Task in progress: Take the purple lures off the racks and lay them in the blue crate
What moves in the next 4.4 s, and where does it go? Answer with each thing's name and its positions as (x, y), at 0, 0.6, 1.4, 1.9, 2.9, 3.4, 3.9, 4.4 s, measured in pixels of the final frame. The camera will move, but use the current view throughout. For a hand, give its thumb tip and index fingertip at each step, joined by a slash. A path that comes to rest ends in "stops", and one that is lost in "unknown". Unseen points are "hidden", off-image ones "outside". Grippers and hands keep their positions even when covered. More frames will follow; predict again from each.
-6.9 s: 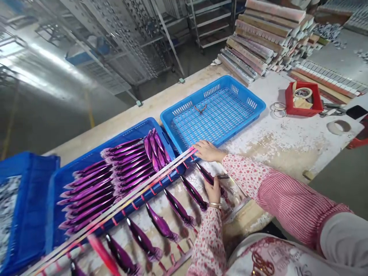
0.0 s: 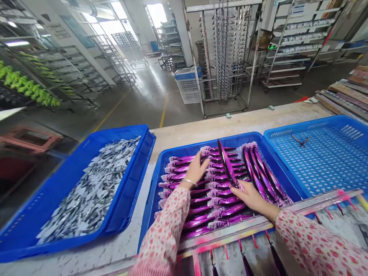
purple squid lure: (227, 165) (227, 192) (235, 190) stops
purple squid lure: (193, 159) (192, 152) (191, 156) stops
purple squid lure: outside outside outside (298, 257) (302, 254) (301, 254) hidden hidden
left hand: (209, 161)/(206, 154) (189, 152)/(195, 147) (250, 232)/(247, 215) (326, 272)/(301, 252) (324, 271)/(309, 258) (326, 270)/(309, 258) unknown
right hand: (230, 188)/(230, 190) (229, 197)/(225, 191) (290, 184)/(284, 182) (302, 209)/(293, 190) (298, 207)/(290, 190) (285, 215)/(278, 194) (286, 217)/(278, 195) (289, 212)/(279, 190)

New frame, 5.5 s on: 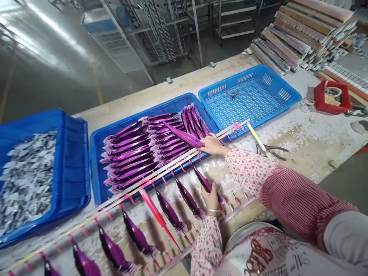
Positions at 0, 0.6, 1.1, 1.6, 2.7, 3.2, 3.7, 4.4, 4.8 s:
purple squid lure: (185, 136) (186, 137) (185, 135) (186, 137) (171, 168) (178, 130) (187, 124) (191, 122) (174, 133)
purple squid lure: (204, 182) (205, 182) (204, 177) (204, 181) (215, 179) (199, 235) (161, 145) (170, 151) (169, 155)
left hand: (214, 181)/(208, 180) (213, 181)/(209, 181) (214, 181)/(209, 181) (212, 183)/(206, 181) (225, 184)/(220, 177) (202, 222)/(204, 218) (166, 152)/(159, 141) (182, 157)/(179, 159) (175, 129)/(176, 126)
right hand: (197, 149)/(199, 148) (197, 148)/(199, 147) (198, 148)/(199, 147) (197, 149)/(196, 147) (191, 163)/(183, 160) (187, 147)/(184, 143) (189, 140)/(188, 136) (191, 137)/(191, 136) (181, 153)/(182, 147)

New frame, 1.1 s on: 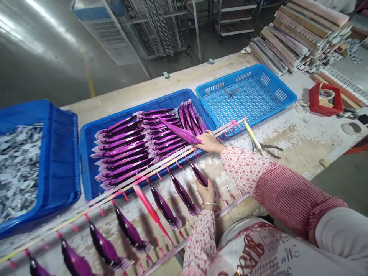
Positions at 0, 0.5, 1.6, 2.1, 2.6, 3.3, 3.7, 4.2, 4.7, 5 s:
purple squid lure: (181, 133) (182, 134) (166, 165) (175, 127) (183, 121) (188, 119) (170, 130) (172, 142) (167, 151) (167, 151)
purple squid lure: (200, 175) (200, 179) (211, 177) (193, 231) (156, 141) (166, 148) (165, 152) hidden hidden hidden
purple squid lure: (183, 194) (183, 194) (183, 194) (183, 194) (183, 194) (183, 194) (183, 194) (183, 194) (183, 194) (192, 189)
left hand: (209, 178)/(205, 179) (208, 181)/(202, 179) (220, 182)/(216, 175) (196, 219)/(199, 215) (162, 148)/(154, 137) (178, 154)/(175, 157) (172, 126)/(172, 123) (174, 150)/(175, 142) (165, 162)/(162, 153) unknown
right hand: (194, 145)/(196, 144) (194, 147)/(192, 144) (187, 161)/(179, 157) (183, 144)/(181, 140) (186, 137)/(185, 134) (187, 134)/(188, 133) (177, 150)/(178, 144) (182, 142)/(179, 138) (180, 148)/(178, 144) (170, 166)/(171, 156)

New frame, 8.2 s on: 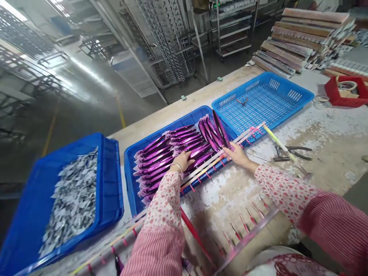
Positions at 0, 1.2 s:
purple squid lure: (222, 130) (197, 151)
right hand: (221, 148)/(223, 149) (202, 151)/(200, 150)

